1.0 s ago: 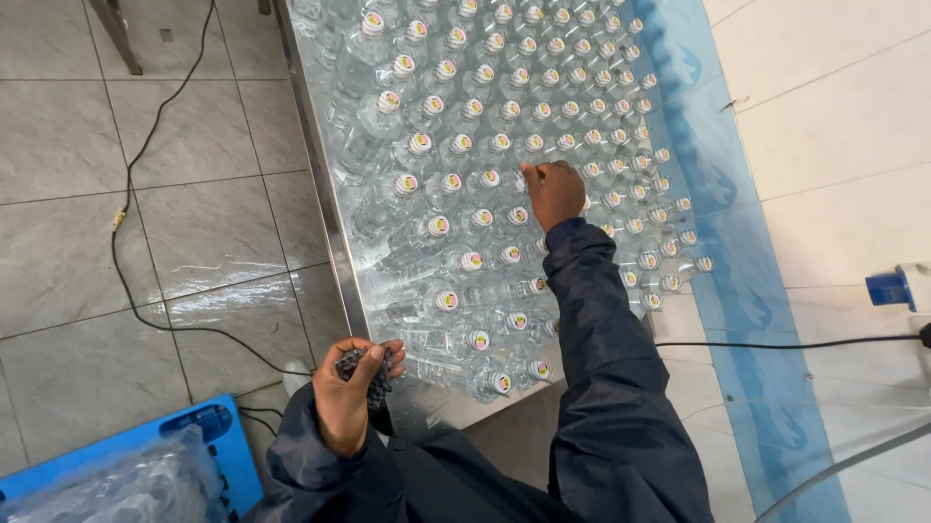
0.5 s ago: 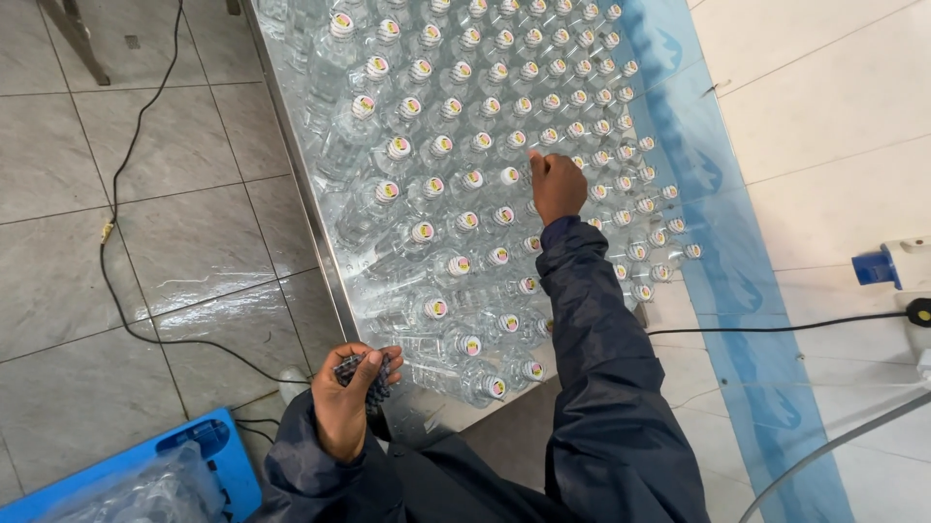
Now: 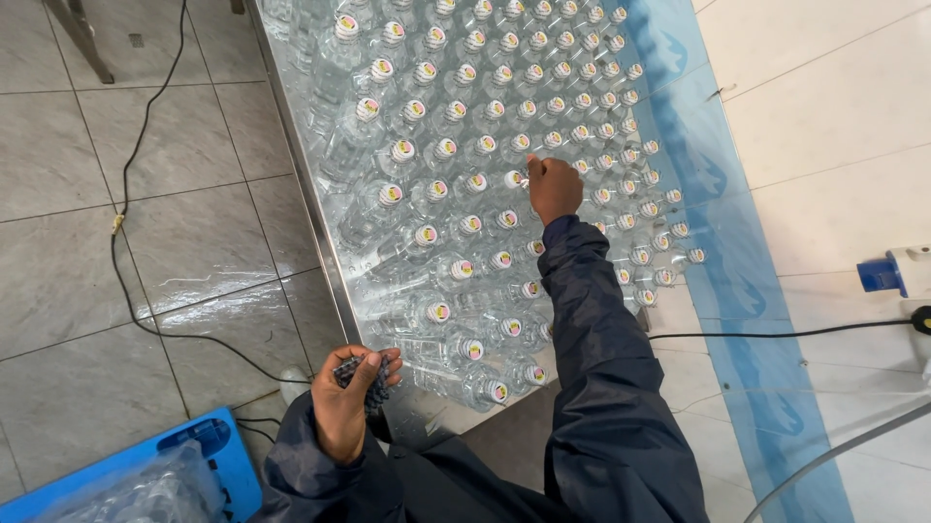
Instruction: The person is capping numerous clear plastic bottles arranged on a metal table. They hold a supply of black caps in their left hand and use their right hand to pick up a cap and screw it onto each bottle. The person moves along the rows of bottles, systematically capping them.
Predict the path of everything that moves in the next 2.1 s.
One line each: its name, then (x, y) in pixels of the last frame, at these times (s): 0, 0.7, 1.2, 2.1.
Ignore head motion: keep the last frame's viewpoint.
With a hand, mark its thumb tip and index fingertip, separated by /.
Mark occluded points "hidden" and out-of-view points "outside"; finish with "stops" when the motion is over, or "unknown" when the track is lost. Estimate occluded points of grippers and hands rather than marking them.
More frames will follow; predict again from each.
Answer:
right hand: (531, 156)/(543, 185) (526, 158)/(530, 184) (509, 167)/(521, 183) (505, 180)/(535, 170)

